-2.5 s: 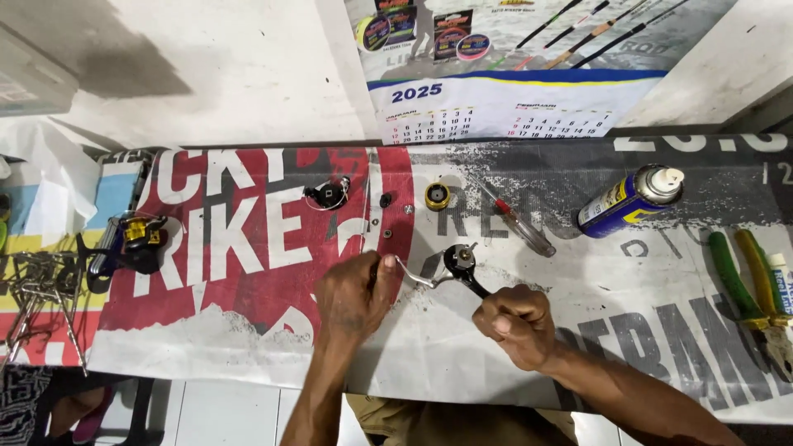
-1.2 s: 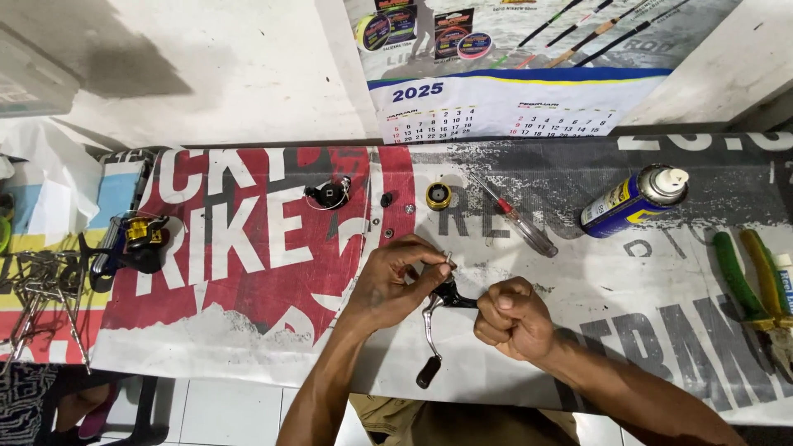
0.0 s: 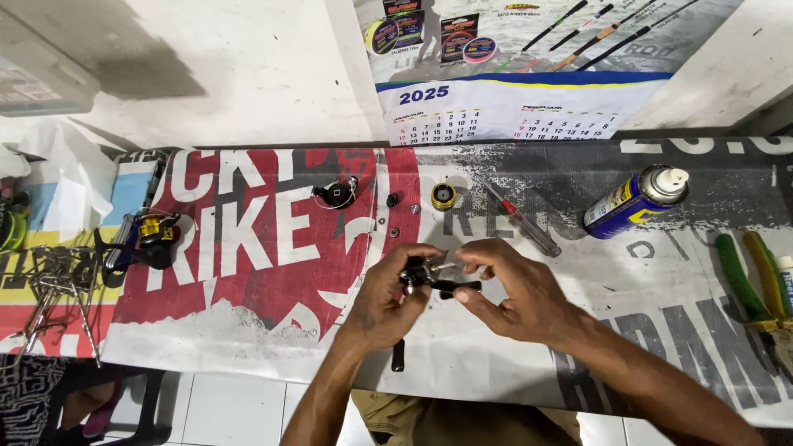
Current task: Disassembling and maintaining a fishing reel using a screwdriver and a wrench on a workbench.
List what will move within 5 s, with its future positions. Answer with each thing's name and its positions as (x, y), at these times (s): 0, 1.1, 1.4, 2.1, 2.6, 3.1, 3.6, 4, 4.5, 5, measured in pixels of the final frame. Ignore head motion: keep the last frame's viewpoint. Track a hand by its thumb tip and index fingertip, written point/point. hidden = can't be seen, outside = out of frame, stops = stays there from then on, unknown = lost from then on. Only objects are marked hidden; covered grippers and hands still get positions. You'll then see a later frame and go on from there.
black fishing reel body with silver crank handle: (419, 275) (426, 277) (430, 274) (439, 282) (451, 280) (433, 268) (434, 259) (442, 234) (445, 242) (495, 259)
left hand: (430, 292)/(439, 256) (422, 299)/(432, 231) (427, 301)/(432, 229) (443, 304)/(427, 237) (443, 290)/(468, 257) (412, 268)/(427, 230) (424, 285)/(431, 229) (432, 300)/(405, 246) (426, 302)/(428, 287) (451, 313)/(448, 303)
right hand: (463, 290)/(464, 255) (459, 281)/(460, 278) (458, 280)/(463, 281) (477, 299)/(447, 249) (470, 278)/(472, 270) (468, 290)/(473, 283) (476, 276)/(468, 270) (483, 265)/(473, 271) (468, 292)/(456, 279) (529, 314)/(536, 338)

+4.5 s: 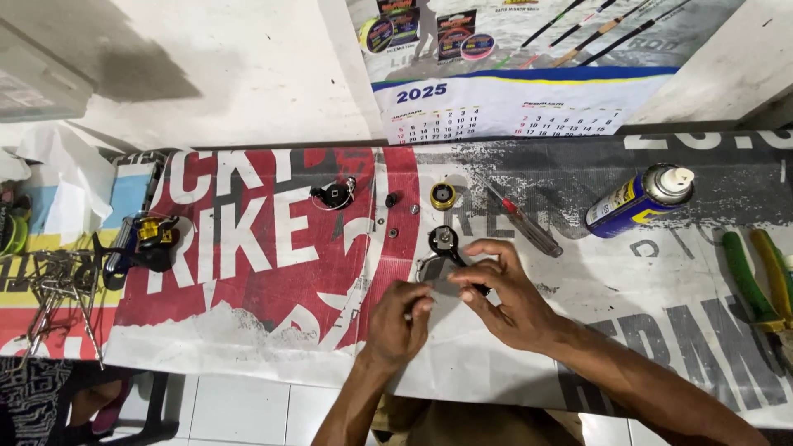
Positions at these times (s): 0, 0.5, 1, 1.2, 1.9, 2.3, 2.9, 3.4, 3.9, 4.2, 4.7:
black fishing reel body with silver crank handle: (444, 243) (494, 261) (484, 259) (469, 279) (491, 264) (482, 250) (474, 275) (479, 251) (466, 277) (479, 258) (480, 266)
left hand: (424, 304)/(426, 288) (449, 316)/(447, 304) (450, 317)/(449, 325) (398, 264)/(399, 276) (461, 313)/(433, 317) (450, 305)/(440, 327) (404, 259)/(406, 282) (443, 310)/(449, 319) (395, 255)/(392, 280) (441, 307)/(437, 321) (437, 297)/(434, 318)
right hand: (467, 294)/(454, 281) (528, 318)/(536, 342) (498, 320)/(510, 337) (481, 359)/(516, 364) (507, 326)/(524, 346) (487, 322)/(527, 329) (483, 356)/(515, 367) (491, 307)/(509, 325) (473, 346)/(499, 362) (488, 312)/(496, 335) (485, 334)/(516, 348)

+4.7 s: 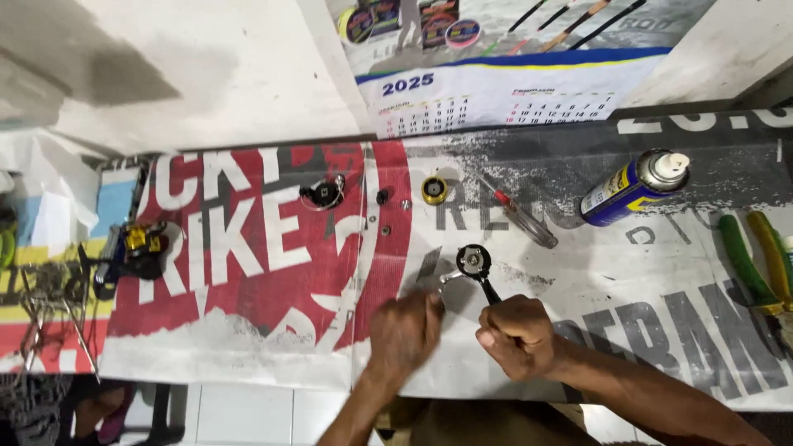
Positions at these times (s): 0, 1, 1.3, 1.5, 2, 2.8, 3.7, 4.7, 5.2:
black fishing reel body with silver crank handle: (473, 263) (427, 296) (427, 298) (426, 301) (433, 302) (418, 283) (469, 268) (474, 267) (476, 248)
left hand: (432, 296)/(430, 316) (425, 331)/(419, 338) (436, 335)/(427, 350) (452, 368)/(429, 349) (435, 339)/(429, 349) (353, 297)/(381, 316) (400, 291)/(413, 291) (414, 285)/(418, 278) (454, 324)/(448, 309)
right hand: (481, 333)/(513, 345) (453, 324)/(443, 279) (439, 315)/(431, 274) (443, 313)/(432, 293) (456, 303)/(449, 291) (487, 335)/(453, 307) (456, 341)/(488, 360) (497, 342)/(517, 357) (483, 302)/(514, 321)

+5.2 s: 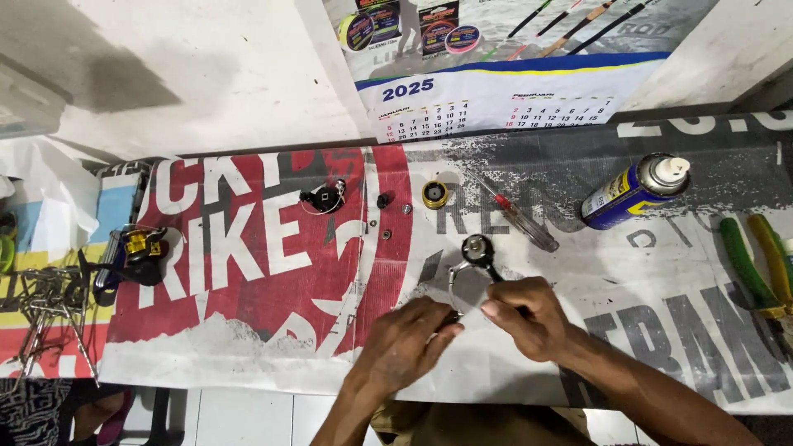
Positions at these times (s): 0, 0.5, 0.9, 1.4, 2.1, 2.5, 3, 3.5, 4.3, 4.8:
black fishing reel body with silver crank handle: (478, 253) (479, 264) (477, 268) (495, 260) (482, 274) (475, 262) (462, 295) (475, 258) (462, 270) (472, 262)
left hand: (457, 329)/(450, 314) (423, 301)/(414, 306) (412, 285)/(418, 273) (445, 302)/(444, 300) (439, 324)/(449, 315) (450, 332)/(445, 328) (406, 292)/(399, 288) (440, 322)/(430, 323) (402, 281)/(400, 270) (439, 319)/(432, 317)
right hand: (486, 306)/(516, 325) (484, 325)/(511, 342) (484, 333)/(514, 347) (521, 316)/(538, 336) (501, 366)/(531, 368) (497, 334)/(519, 352) (467, 383)/(511, 383) (466, 333)/(505, 342) (463, 335)/(504, 344) (492, 344)/(527, 352)

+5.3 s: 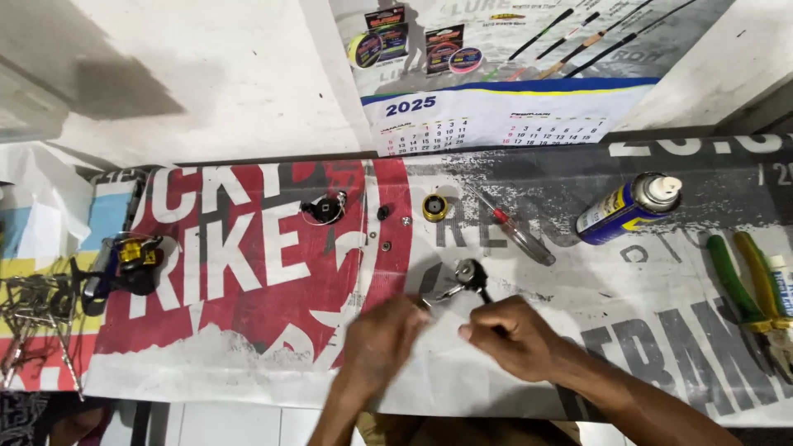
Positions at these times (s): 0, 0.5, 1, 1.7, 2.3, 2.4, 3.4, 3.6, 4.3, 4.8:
black fishing reel body with silver crank handle: (471, 276) (463, 280) (472, 269) (478, 266) (466, 287) (474, 270) (459, 287) (459, 288) (455, 294) (462, 303)
left hand: (423, 317)/(420, 319) (404, 323)/(410, 301) (423, 340)/(428, 330) (436, 335)/(440, 323) (430, 338)/(443, 329) (425, 342)/(436, 330) (388, 303)/(395, 286) (395, 297)/(392, 288) (407, 318)/(416, 291) (395, 293)/(401, 281)
right hand: (460, 332)/(499, 350) (446, 339)/(487, 355) (465, 334)/(487, 354) (471, 339)/(502, 352) (478, 374)/(518, 374) (468, 348)/(508, 356) (465, 369)/(507, 371) (469, 368)/(508, 370) (465, 386)/(507, 382) (480, 385)/(511, 386)

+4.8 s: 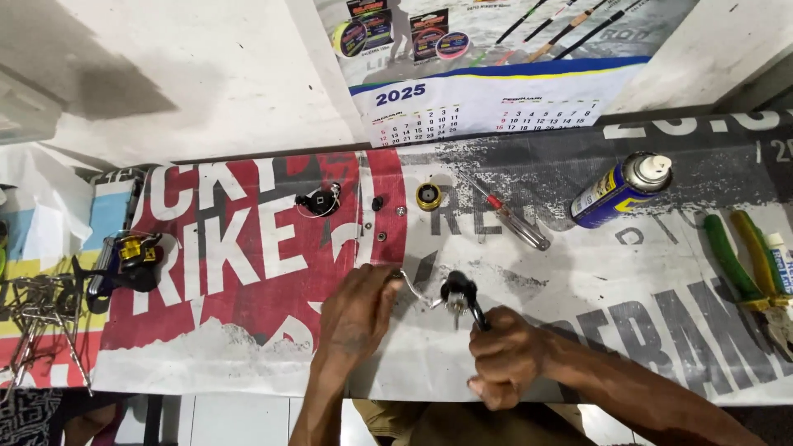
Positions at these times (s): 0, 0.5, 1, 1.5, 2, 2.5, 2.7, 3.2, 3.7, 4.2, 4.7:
black fishing reel body with silver crank handle: (458, 292) (454, 296) (455, 283) (464, 269) (461, 274) (447, 285) (461, 272) (446, 294) (447, 285) (447, 285) (440, 282)
left hand: (391, 284)/(398, 272) (429, 327)/(422, 325) (434, 303)/(421, 322) (440, 302)/(427, 330) (400, 263)/(410, 287) (374, 277)/(377, 312) (404, 288)/(406, 317) (364, 276)/(372, 308) (369, 271)/(375, 305) (365, 275)/(375, 312) (387, 285)/(435, 256)
right hand: (477, 373)/(508, 373) (475, 371)/(506, 371) (465, 362)/(494, 365) (473, 338)/(504, 343) (470, 364)/(485, 370) (469, 357)/(498, 363) (481, 351)/(505, 362) (460, 377)/(495, 378) (459, 361)/(489, 370) (463, 362)/(493, 373) (447, 365)/(474, 371)

